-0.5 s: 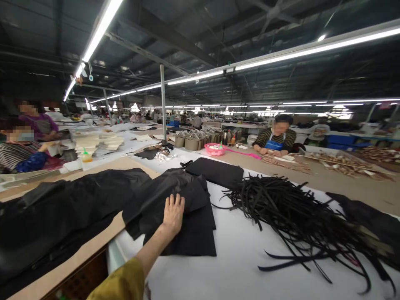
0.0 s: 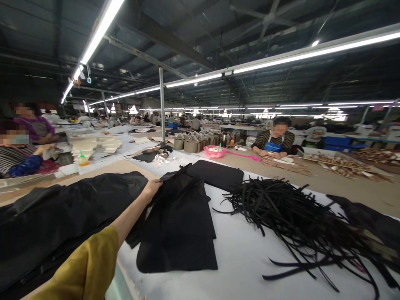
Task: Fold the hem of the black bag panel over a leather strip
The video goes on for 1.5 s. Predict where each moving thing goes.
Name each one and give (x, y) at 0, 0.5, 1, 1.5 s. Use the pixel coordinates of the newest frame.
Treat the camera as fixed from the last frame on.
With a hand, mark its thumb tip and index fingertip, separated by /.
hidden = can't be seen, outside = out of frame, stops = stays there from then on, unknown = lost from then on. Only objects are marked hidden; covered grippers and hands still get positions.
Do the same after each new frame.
black bag panel: (179, 208) (180, 214) (184, 215) (247, 240)
left hand: (164, 179)/(164, 182) (151, 191)/(148, 186) (158, 214)/(158, 202) (161, 216)/(161, 204)

